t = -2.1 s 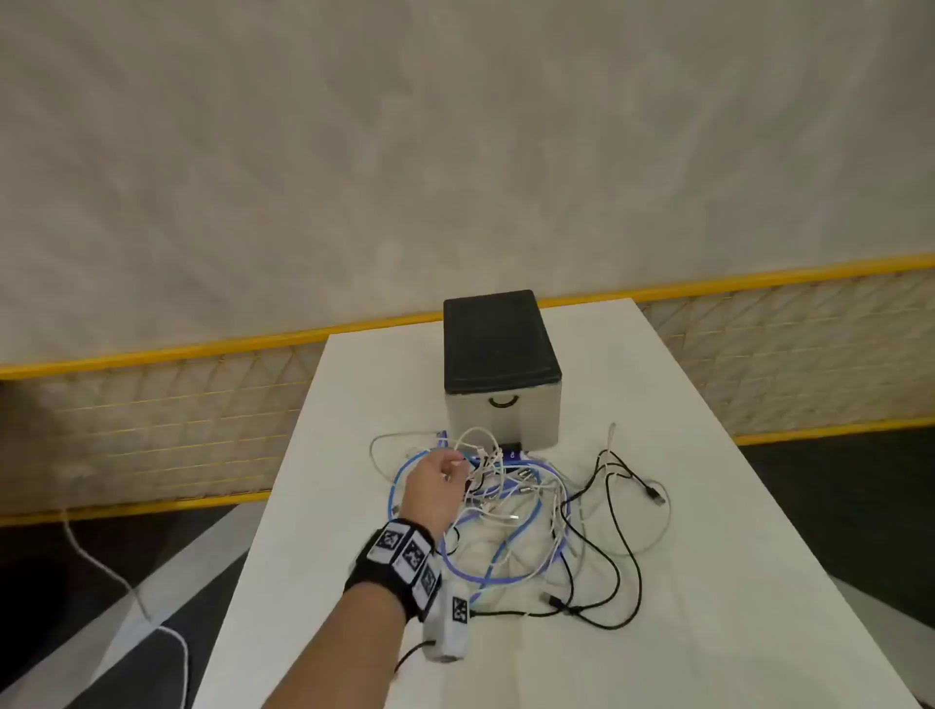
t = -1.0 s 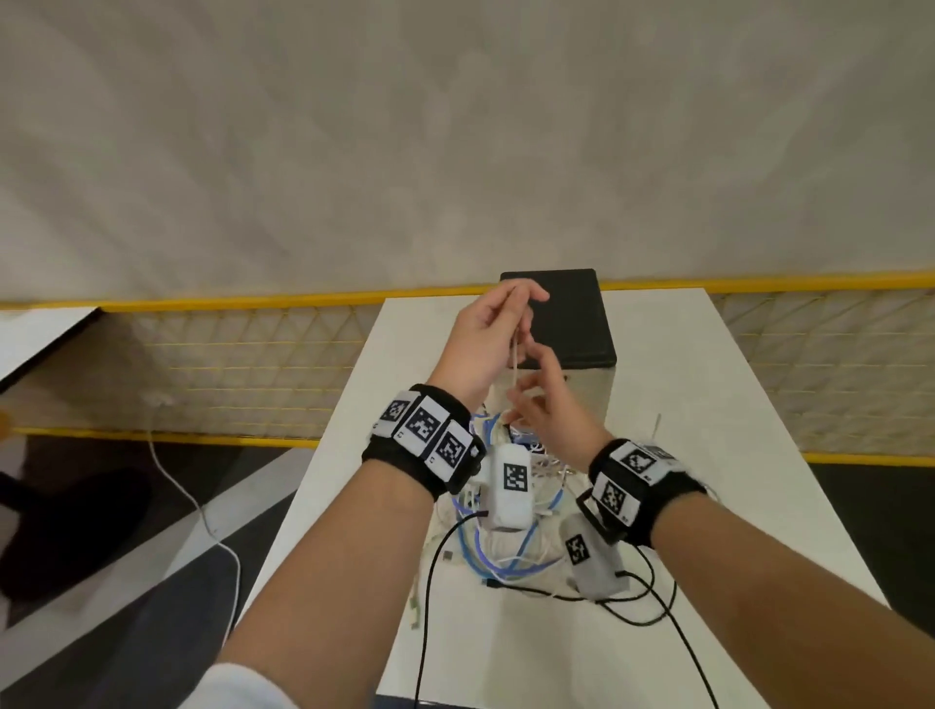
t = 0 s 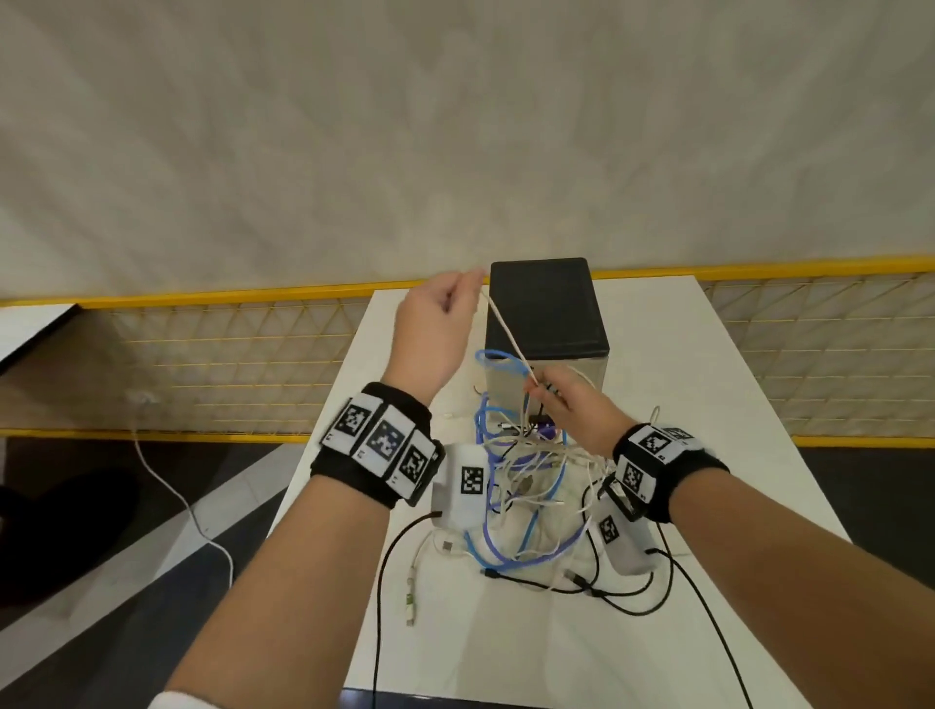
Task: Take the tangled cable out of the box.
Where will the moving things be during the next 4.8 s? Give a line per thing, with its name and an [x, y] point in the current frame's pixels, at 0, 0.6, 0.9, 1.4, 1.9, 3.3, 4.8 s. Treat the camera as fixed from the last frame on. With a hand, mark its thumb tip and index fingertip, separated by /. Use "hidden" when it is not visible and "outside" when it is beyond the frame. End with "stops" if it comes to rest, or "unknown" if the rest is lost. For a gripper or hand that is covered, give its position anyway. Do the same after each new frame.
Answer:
left hand: [476, 267]/[463, 312] [523, 347]/[506, 357] [485, 326]/[481, 338] [476, 326]/[472, 333] [502, 284]/[502, 297] [473, 348]/[463, 347] [477, 284]/[469, 287]
right hand: [534, 386]/[529, 396] [527, 383]/[517, 373] [573, 393]/[537, 366] [583, 370]/[565, 371] [547, 375]/[522, 364] [553, 371]/[550, 367] [566, 373]/[545, 345]

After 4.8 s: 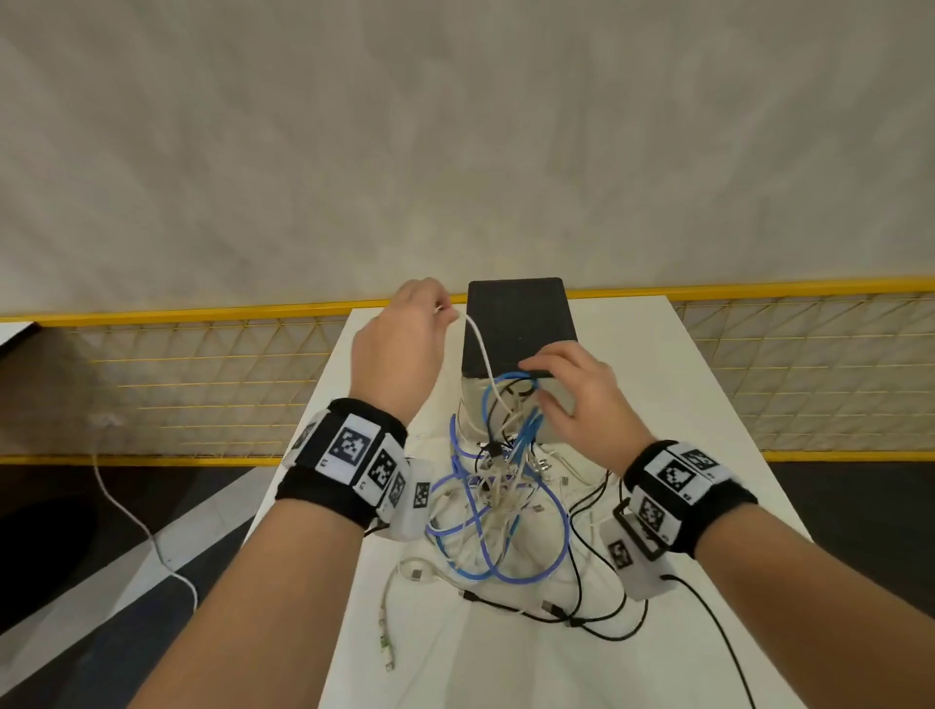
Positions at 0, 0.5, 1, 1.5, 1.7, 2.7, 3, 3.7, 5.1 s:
tangle of blue and white cables: [503, 487] [509, 490] [524, 507] [516, 498] [528, 500] [531, 490] [524, 484] [516, 470] [522, 467]
white cable: hidden hidden hidden [476, 416] hidden hidden hidden [520, 348] [519, 371]
left hand: [451, 303]/[443, 305] [432, 379]/[460, 342] [520, 430]/[502, 433] [498, 402]/[488, 382] [518, 457]/[511, 444] [538, 405]/[545, 420] [510, 397]/[516, 402] [510, 359]/[521, 364] [536, 419]/[544, 414]
right hand: [541, 392]/[520, 364] [541, 413]/[532, 412] [530, 464]/[548, 446] [556, 442]/[558, 431] [555, 429]/[550, 420] [566, 422]/[555, 399] [556, 413]/[541, 384] [537, 418]/[570, 374] [548, 382]/[506, 368]

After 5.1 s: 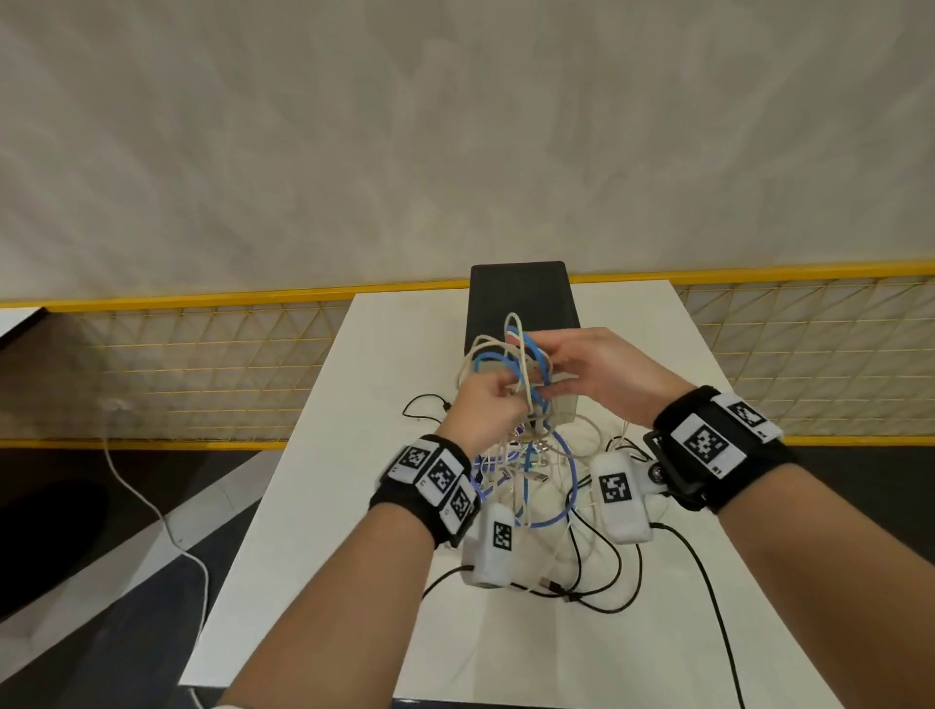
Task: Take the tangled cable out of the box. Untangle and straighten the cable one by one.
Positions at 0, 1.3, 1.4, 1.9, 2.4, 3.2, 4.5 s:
tangle of blue and white cables: [523, 446] [523, 464] stops
white cable: [520, 351] [526, 344] [526, 339] [491, 611] [390, 609] [299, 646] [365, 560]
white cable with green tag: [398, 583] [398, 583] [398, 583] [398, 583] [397, 573] [396, 565] [399, 478]
left hand: [537, 399]/[545, 393] [483, 308]/[496, 330] [480, 304]/[496, 327] [410, 426]/[423, 399] [407, 452]/[432, 477] [328, 498]/[333, 522] [433, 385]/[421, 407]
right hand: [549, 361]/[507, 348] [532, 397]/[530, 369] [518, 379]/[510, 375] [472, 602]/[477, 612] [393, 627]/[390, 641] [404, 600]/[392, 604] [478, 469]/[470, 492]

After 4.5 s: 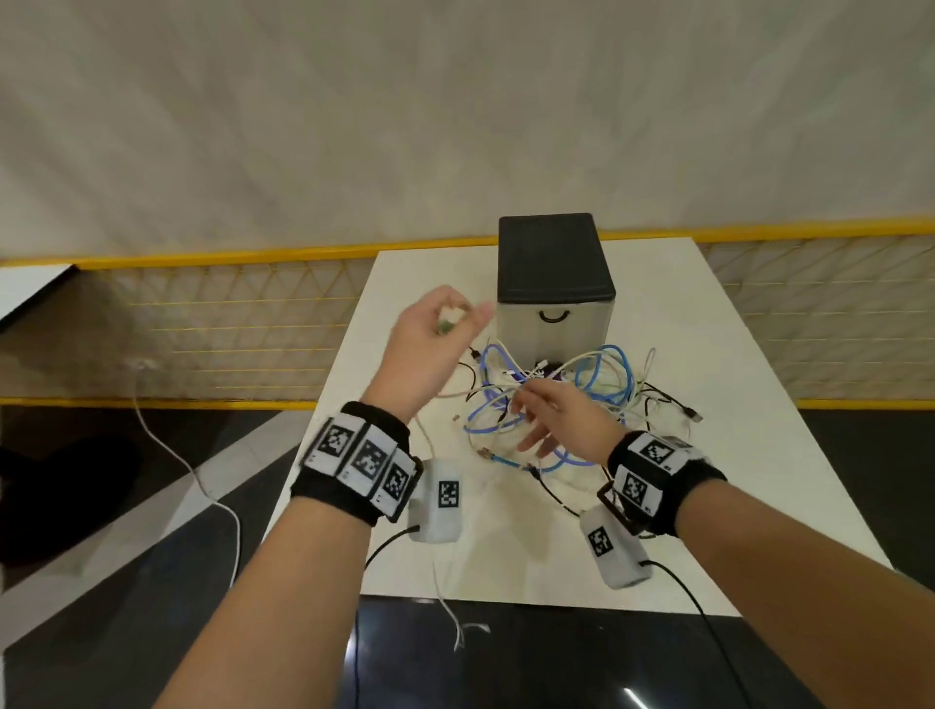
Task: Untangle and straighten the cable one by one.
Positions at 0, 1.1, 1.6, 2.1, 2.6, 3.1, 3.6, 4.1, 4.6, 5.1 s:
tangle of blue and white cables: [562, 392] [545, 399] [533, 419] [533, 420] [551, 425] [563, 435] stops
white cable: [431, 456] [480, 538] [456, 566] [455, 567] [453, 553] [452, 510] [442, 529] [438, 547] [459, 555] [450, 535]
white cable with green tag: [470, 373] [526, 323] [521, 346] [515, 330] [485, 467] [482, 544] [467, 576] [466, 602] [475, 586] [458, 531]
black USB cable: [555, 497] [555, 497] [555, 497] [555, 497] [555, 497] [555, 497] [555, 497] [555, 497] [555, 497] [601, 549]
left hand: [490, 302]/[479, 321] [476, 246]/[484, 273] [530, 340]/[520, 348] [497, 302]/[495, 253] [472, 342]/[495, 304] [471, 373]/[485, 327] [461, 356]/[491, 333] [452, 377]/[484, 363] [406, 346]/[433, 337] [458, 389]/[473, 389]
right hand: [521, 392]/[513, 414] [559, 399]/[561, 419] [538, 344]/[531, 356] [538, 337]/[524, 347] [538, 395]/[522, 393] [508, 569]/[526, 577] [462, 600]/[468, 603] [471, 604]/[459, 504] [512, 595]/[486, 579] [554, 528]/[549, 519]

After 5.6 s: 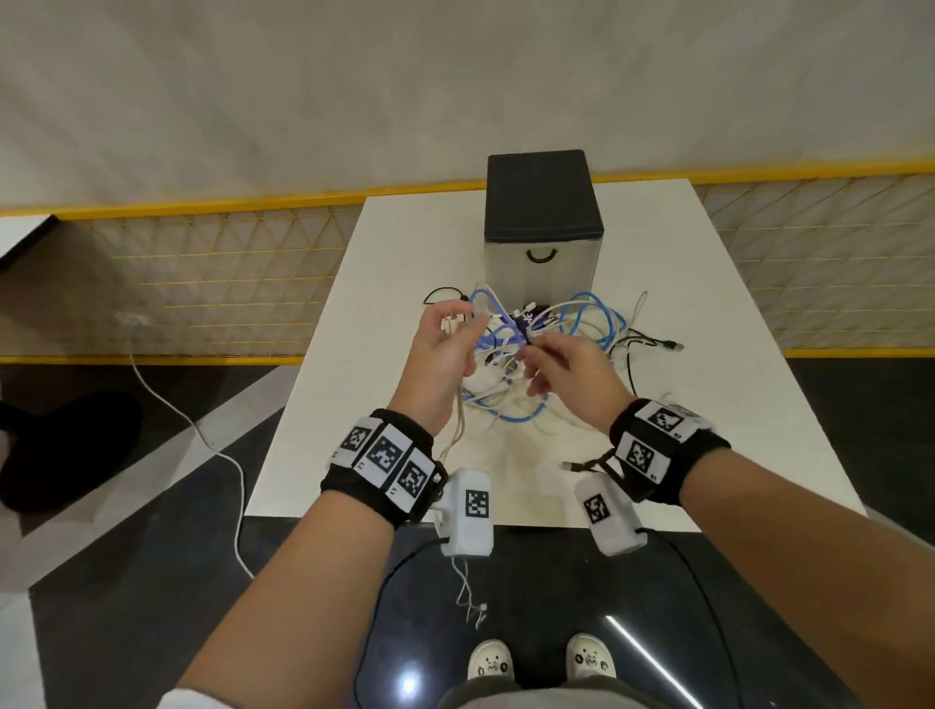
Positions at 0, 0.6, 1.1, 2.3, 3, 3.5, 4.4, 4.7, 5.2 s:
white cable: [456, 436] [472, 504] [477, 517] [461, 489] [468, 476] [497, 467] [524, 382] [521, 421] [485, 489]
white cable with green tag: [462, 427] [486, 516] [483, 531] [467, 489] [477, 496] [504, 483] [535, 398] [527, 429] [502, 490]
black USB cable: [562, 380] [528, 331] [559, 302] [480, 516] [475, 496] [516, 492] [536, 390] [520, 416] [514, 473]
black USB cable: [631, 373] [631, 373] [631, 373] [631, 373] [664, 404] [651, 428] [585, 340] [621, 285] [558, 243]
left hand: [481, 316]/[473, 312] [440, 211]/[448, 242] [530, 277]/[532, 301] [507, 350]/[500, 382] [455, 312]/[487, 337] [514, 329]/[535, 341] [483, 190]/[482, 253] [597, 279]/[582, 252] [423, 172]/[438, 206]
right hand: [528, 349]/[520, 361] [582, 379]/[583, 397] [567, 325]/[562, 340] [461, 451]/[451, 432] [631, 466]/[614, 468] [619, 421]/[620, 433] [619, 366]/[621, 383] [619, 290]/[610, 308] [648, 278]/[649, 294]

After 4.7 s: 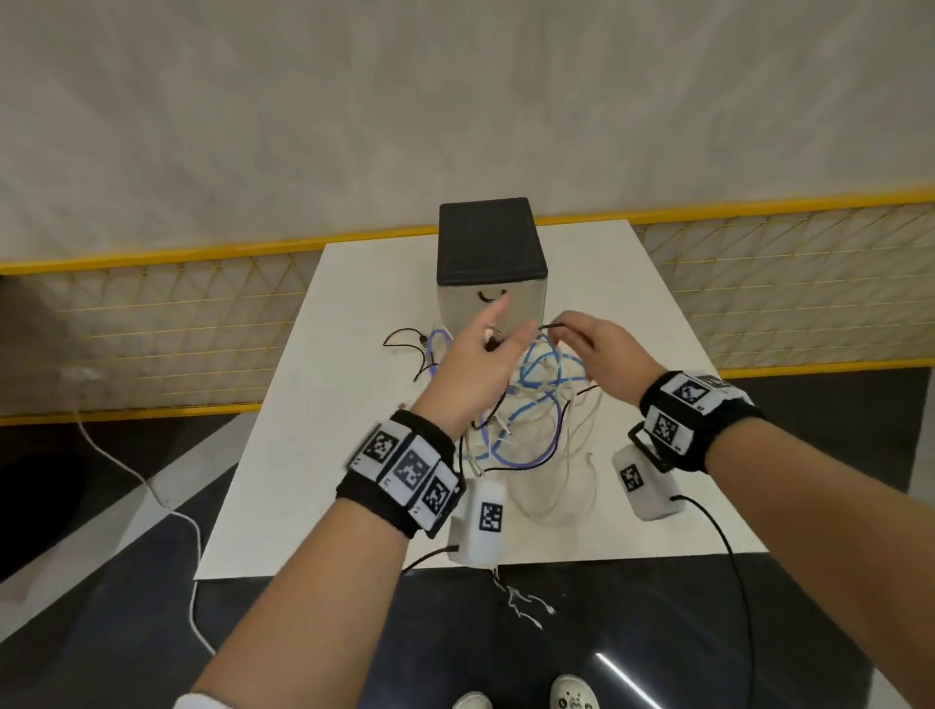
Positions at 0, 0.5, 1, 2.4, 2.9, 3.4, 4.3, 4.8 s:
white cable: [470, 460] [437, 532] [415, 555] [396, 635] [438, 535] [452, 537] [393, 497] [377, 518]
white cable with green tag: [476, 468] [454, 532] [424, 554] [403, 647] [441, 543] [466, 566] [401, 508] [386, 527]
black USB cable: [463, 456] [459, 518] [431, 540] hidden [454, 539] [444, 513] [386, 482] [367, 501]
black USB cable: [552, 326] [491, 292] [491, 290] [495, 535] [460, 539] [460, 545] [389, 496] [359, 501]
left hand: [532, 321]/[519, 296] [364, 229]/[379, 260] [498, 294]/[497, 312] [495, 487]/[468, 503] [422, 348]/[439, 358] [364, 295]/[387, 336] [265, 270]/[303, 318] [349, 343]/[363, 384]
right hand: [558, 328]/[551, 345] [585, 316]/[587, 331] [509, 297]/[513, 314] [497, 364]/[482, 340] [415, 483]/[409, 485] [452, 506]/[445, 489] [474, 570]/[457, 581] [446, 461]/[417, 422]

